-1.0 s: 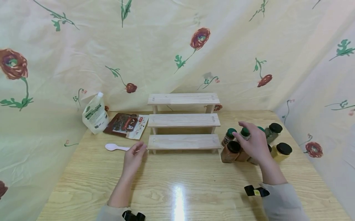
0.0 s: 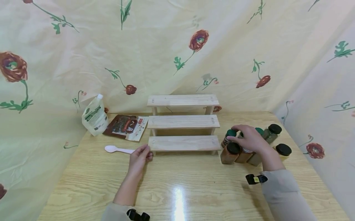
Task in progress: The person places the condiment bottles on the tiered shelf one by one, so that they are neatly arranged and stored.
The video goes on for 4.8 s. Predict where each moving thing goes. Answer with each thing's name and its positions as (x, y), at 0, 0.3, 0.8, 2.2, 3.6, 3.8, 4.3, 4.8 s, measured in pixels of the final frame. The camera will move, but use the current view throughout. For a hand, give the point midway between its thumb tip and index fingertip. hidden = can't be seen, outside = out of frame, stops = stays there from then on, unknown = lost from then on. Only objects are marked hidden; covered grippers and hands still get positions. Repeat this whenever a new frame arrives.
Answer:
green-capped shaker with red seasoning: (229, 138) (228, 138) (230, 131) (221, 110) (192, 96) (188, 95) (178, 91) (168, 90)
right hand: (235, 133) (235, 133) (237, 126) (231, 101) (199, 88) (194, 86) (183, 82) (173, 81)

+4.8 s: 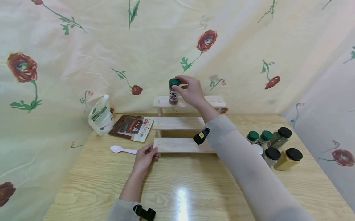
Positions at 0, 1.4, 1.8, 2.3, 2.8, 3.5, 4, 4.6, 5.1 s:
green-capped shaker with red seasoning: (174, 91) (166, 92) stops
right hand: (179, 82) (184, 94) (193, 98) (209, 107) (221, 114) (237, 118) (248, 120) (258, 127) (261, 131)

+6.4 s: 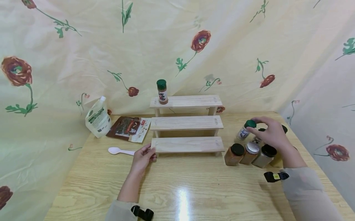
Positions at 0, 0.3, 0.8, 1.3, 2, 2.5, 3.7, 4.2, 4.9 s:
green-capped shaker with blue and white label: (246, 130) (245, 126) (241, 117) (233, 110) (219, 101) (208, 96) (186, 91) stops
right hand: (256, 124) (254, 119) (250, 109) (241, 102) (228, 93) (215, 88) (191, 83) (198, 87) (216, 99)

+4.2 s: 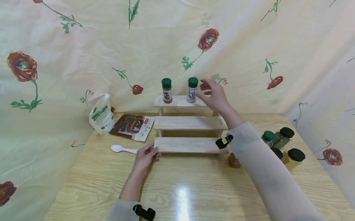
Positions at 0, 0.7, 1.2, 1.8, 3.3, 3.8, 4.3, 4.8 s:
green-capped shaker with black and white label: (267, 138) (267, 138) (267, 138) (267, 138) (267, 138) (274, 140) (274, 141) (273, 134)
right hand: (203, 86) (222, 99) (232, 105) (245, 111) (272, 127) (272, 135) (271, 137) (270, 128)

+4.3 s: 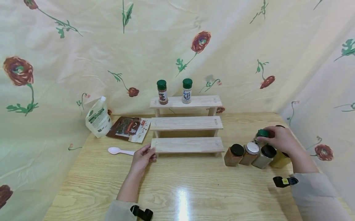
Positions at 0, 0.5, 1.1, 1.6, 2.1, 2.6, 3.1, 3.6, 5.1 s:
green-capped shaker with black and white label: (260, 136) (257, 130) (252, 116) (246, 108) (241, 102) (234, 96) (225, 92) (215, 90) (211, 90)
right hand: (265, 135) (263, 126) (261, 111) (256, 101) (250, 94) (242, 88) (233, 83) (222, 81) (239, 94)

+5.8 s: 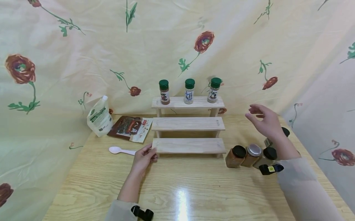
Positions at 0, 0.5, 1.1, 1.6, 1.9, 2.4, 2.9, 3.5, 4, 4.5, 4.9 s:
black-lidded jar of green herbs: (276, 138) (276, 138) (276, 138) (276, 138) (276, 136) (274, 137) (269, 131) (258, 129) (249, 127) (244, 124) (236, 121)
right hand: (254, 109) (267, 111) (282, 118) (284, 129) (285, 132) (284, 132) (280, 126) (269, 121) (262, 120) (256, 116) (248, 111)

